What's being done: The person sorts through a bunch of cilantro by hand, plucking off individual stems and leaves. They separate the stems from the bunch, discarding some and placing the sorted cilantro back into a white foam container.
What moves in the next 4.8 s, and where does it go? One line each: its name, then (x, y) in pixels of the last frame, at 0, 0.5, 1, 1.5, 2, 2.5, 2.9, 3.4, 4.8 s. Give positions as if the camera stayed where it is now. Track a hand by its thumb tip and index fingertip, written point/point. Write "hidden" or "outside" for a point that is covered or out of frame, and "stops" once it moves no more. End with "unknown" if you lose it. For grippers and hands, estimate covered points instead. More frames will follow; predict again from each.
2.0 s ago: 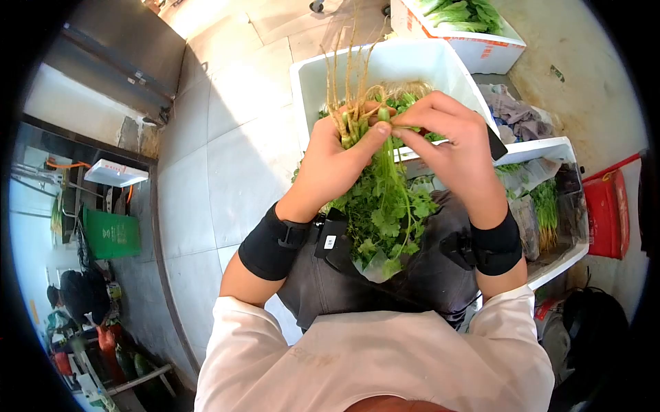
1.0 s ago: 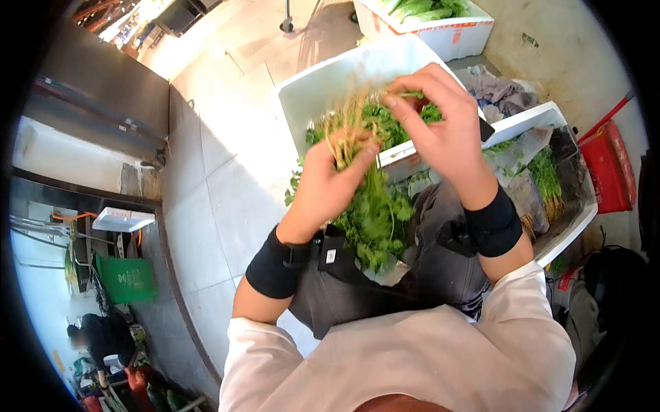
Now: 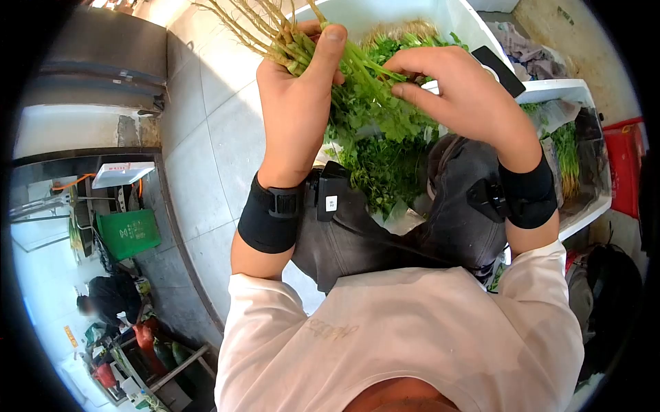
cilantro bunch with roots: (349, 80) (356, 74) (353, 76) (348, 71) (359, 78) (367, 72) (360, 70) (354, 68) (356, 83)
left hand: (342, 28)/(337, 28) (357, 34)/(357, 31) (350, 33)/(349, 42) (341, 32)/(342, 27) (353, 37)/(359, 34) (370, 35)/(365, 36) (359, 36)/(350, 29) (353, 34)/(345, 25) (379, 58)/(379, 55)
right hand: (400, 86)/(390, 66) (409, 54)/(401, 41) (409, 54)/(399, 45) (436, 31)/(407, 4) (412, 52)/(391, 29) (404, 54)/(385, 28) (406, 50)/(389, 29) (404, 62)/(400, 49) (421, 28)/(419, 21)

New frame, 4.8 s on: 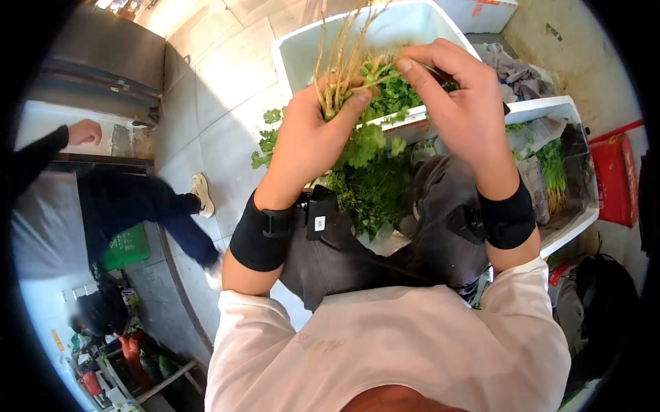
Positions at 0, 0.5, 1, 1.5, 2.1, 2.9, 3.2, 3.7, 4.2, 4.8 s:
cilantro bunch with roots: (342, 115) (288, 97) (314, 97) (321, 97) (337, 100) (345, 110) (346, 109) (343, 120) (343, 120) (348, 115)
left hand: (365, 91)/(365, 87) (270, 63)/(284, 53) (293, 63)/(309, 52) (298, 62)/(313, 61) (324, 57)/(330, 54) (349, 75)/(352, 58) (346, 73)/(350, 61) (338, 69)/(350, 72) (335, 76)/(352, 68) (330, 68)/(354, 67)
right hand: (404, 64)/(403, 56) (384, 112)/(378, 102) (369, 94)/(357, 59) (375, 98)/(365, 66) (373, 87)/(369, 69) (383, 80)/(377, 65) (386, 83)/(378, 64) (389, 100)/(366, 64) (388, 95)/(357, 61) (380, 90)/(370, 75)

